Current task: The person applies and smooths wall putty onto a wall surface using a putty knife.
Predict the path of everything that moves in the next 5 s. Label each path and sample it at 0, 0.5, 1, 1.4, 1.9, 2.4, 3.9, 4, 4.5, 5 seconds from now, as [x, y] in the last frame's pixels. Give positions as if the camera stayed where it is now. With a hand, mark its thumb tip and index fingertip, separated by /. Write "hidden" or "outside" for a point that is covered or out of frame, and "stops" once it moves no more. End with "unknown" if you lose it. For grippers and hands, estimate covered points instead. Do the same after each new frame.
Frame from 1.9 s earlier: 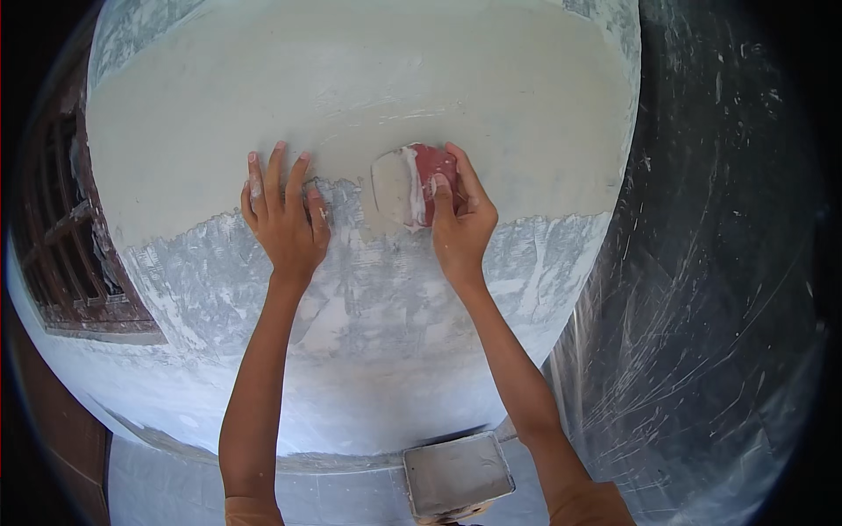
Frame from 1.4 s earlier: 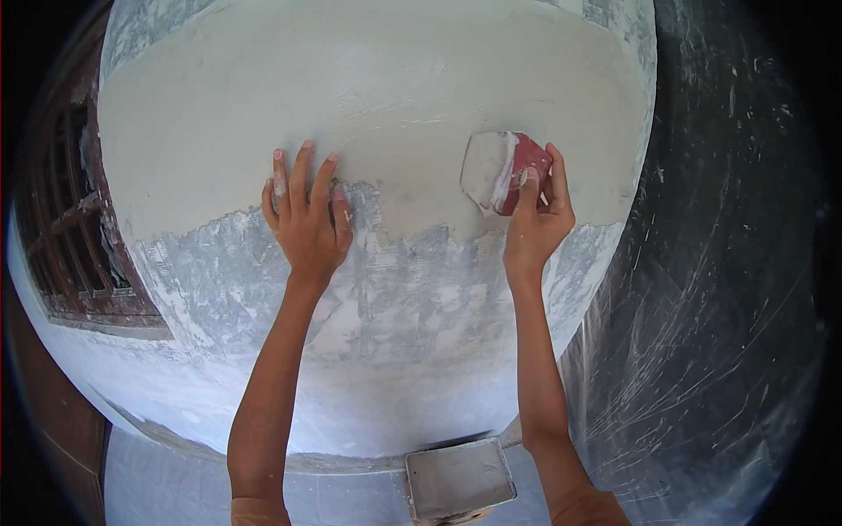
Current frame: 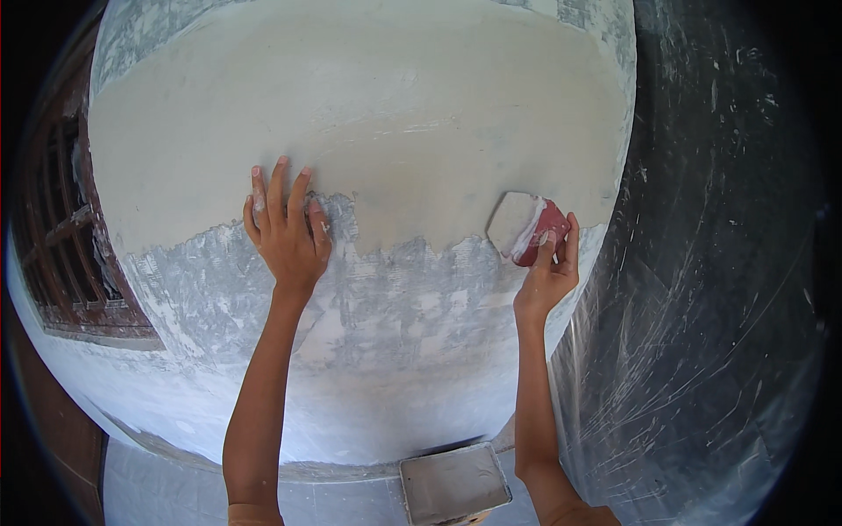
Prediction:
red putty scraper: [526, 227] [544, 204] [516, 183] [537, 188] [522, 216] [567, 224] [414, 229] [481, 219] [497, 272] [459, 413]
right hand: [548, 232]/[565, 211] [566, 210]/[584, 190] [540, 187]/[556, 162] [561, 191]/[580, 171] [548, 221]/[564, 196] [588, 227]/[605, 210] [439, 223]/[445, 193] [504, 218]/[516, 192] [521, 270]/[535, 242] [471, 407]/[474, 393]

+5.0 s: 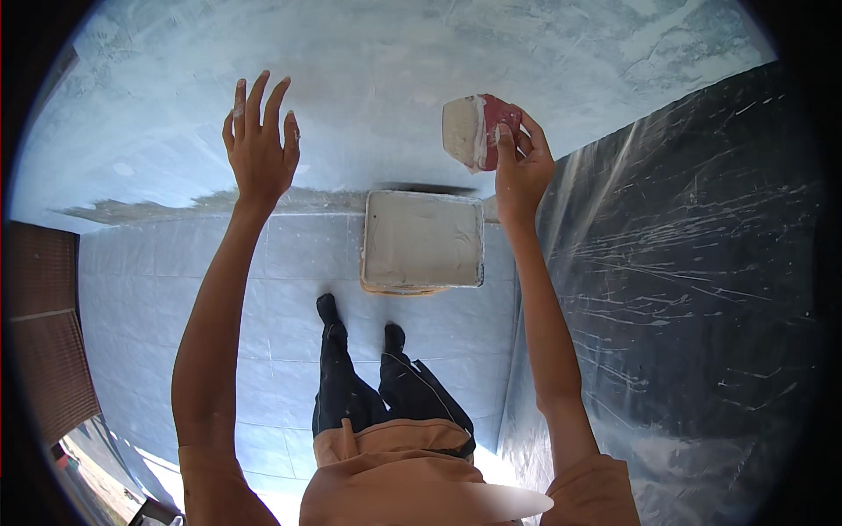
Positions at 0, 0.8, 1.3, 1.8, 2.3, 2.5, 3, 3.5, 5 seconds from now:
red putty scraper: [479, 131] [393, 268] [381, 274] [373, 281] [377, 280] [384, 274] [407, 223] [508, 40] hidden
left hand: [292, 112]/[288, 77] [358, 283]/[359, 278] [364, 284]/[362, 282] [365, 284]/[361, 282] [364, 285]/[360, 284] [365, 285]/[361, 283] [333, 234]/[335, 229] [272, 40]/outside unknown
right hand: [502, 127]/[510, 112] [400, 267]/[393, 262] [390, 271]/[382, 267] [383, 279]/[373, 273] [385, 276]/[377, 273] [388, 265]/[382, 261] [421, 217]/[420, 204] [557, 58]/[561, 38] unknown

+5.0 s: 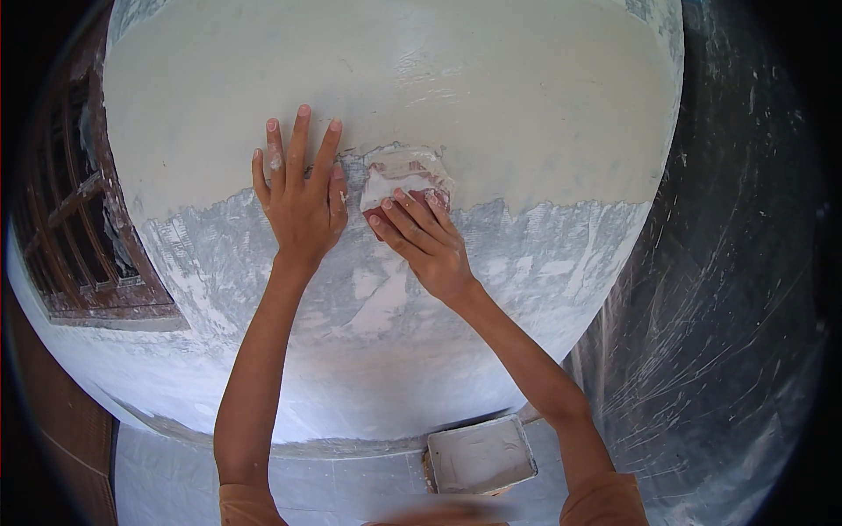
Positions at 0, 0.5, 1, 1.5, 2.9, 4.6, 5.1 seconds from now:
red putty scraper: [405, 191] [417, 243] [498, 160] [415, 167] [467, 162] [434, 168] [496, 169]
right hand: [391, 238]/[370, 222] [443, 264]/[434, 241] [525, 160]/[544, 124] [453, 164]/[464, 123] [492, 160]/[510, 127] [465, 165]/[477, 128] [509, 167]/[524, 139]

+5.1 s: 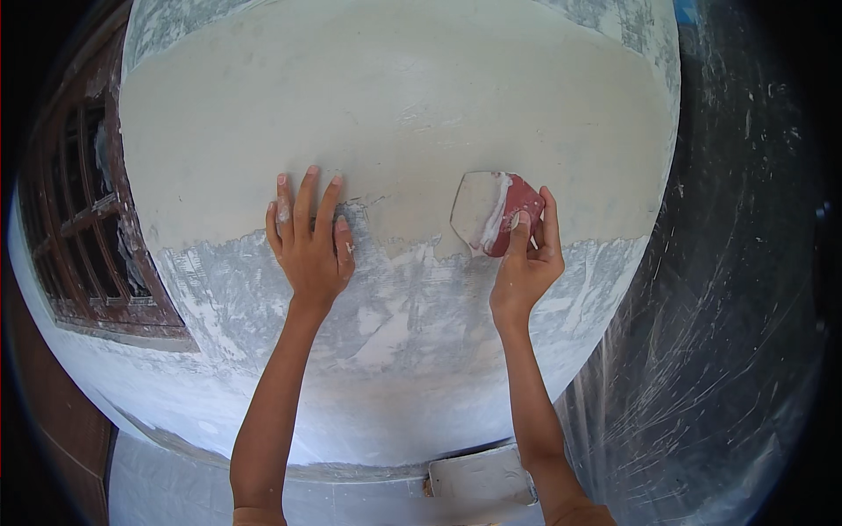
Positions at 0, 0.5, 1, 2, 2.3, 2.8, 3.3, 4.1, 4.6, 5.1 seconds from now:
red putty scraper: [496, 213] [401, 205] [510, 207] [434, 236] [424, 237] [430, 216] [424, 225] [488, 246] [500, 246] [418, 230]
right hand: [509, 212]/[523, 183] [437, 199]/[440, 161] [521, 210]/[536, 181] [469, 240]/[483, 208] [473, 237]/[484, 202] [472, 217]/[485, 184] [462, 225]/[474, 191] [503, 246]/[519, 219] [515, 247]/[528, 220] [455, 229]/[467, 196]

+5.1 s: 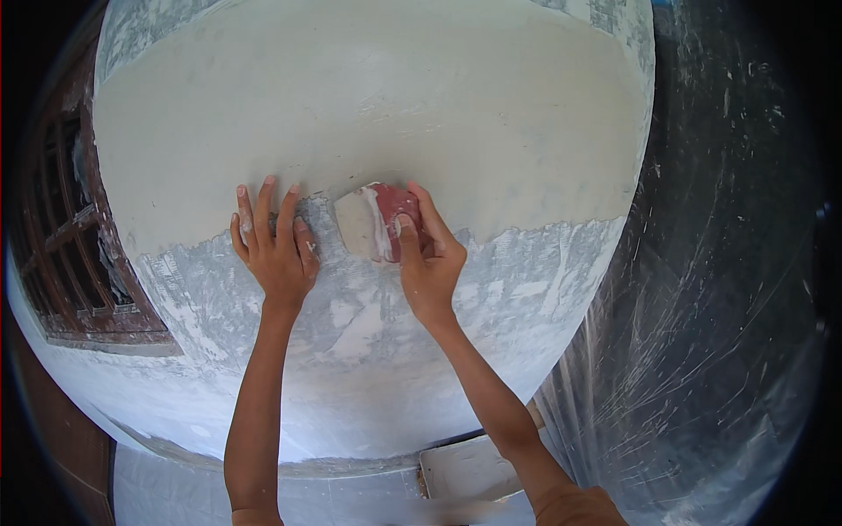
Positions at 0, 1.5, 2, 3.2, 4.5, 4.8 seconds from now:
red putty scraper: [378, 222] [378, 233] [388, 233] [475, 452] [443, 510] [446, 510]
left hand: [290, 222]/[292, 189] [296, 222]/[297, 190] [299, 221]/[295, 187] [403, 477]/[399, 459] [434, 517]/[431, 514] [436, 517]/[432, 515]
right hand: [414, 219]/[425, 185] [414, 228]/[424, 196] [419, 231]/[429, 199] [484, 446]/[483, 438] [451, 507]/[442, 505] [452, 505]/[445, 503]

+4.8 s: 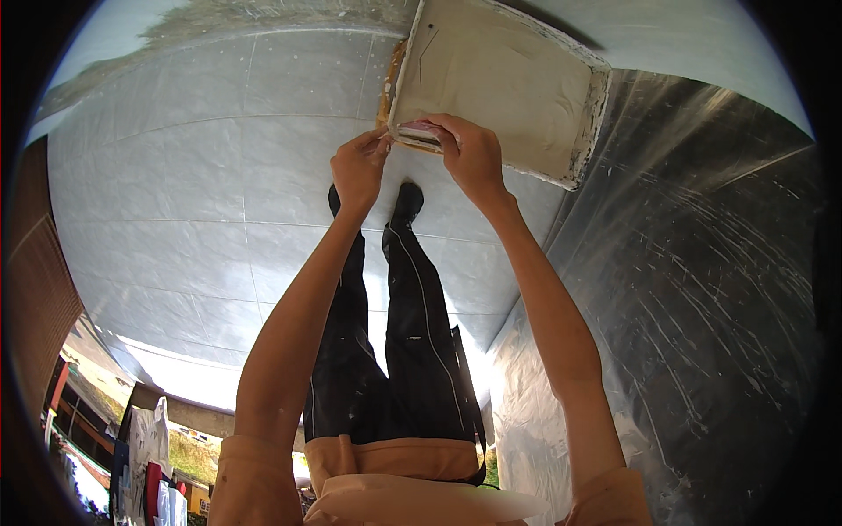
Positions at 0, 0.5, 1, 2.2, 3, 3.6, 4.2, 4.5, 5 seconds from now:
red putty scraper: [418, 133] [451, 115] outside hidden hidden hidden hidden hidden hidden
left hand: [389, 137]/[384, 128] [381, 132]/[377, 126] outside/[274, 7] unknown
right hand: [437, 128]/[424, 117] [458, 105]/[450, 94] [682, 21]/outside unknown

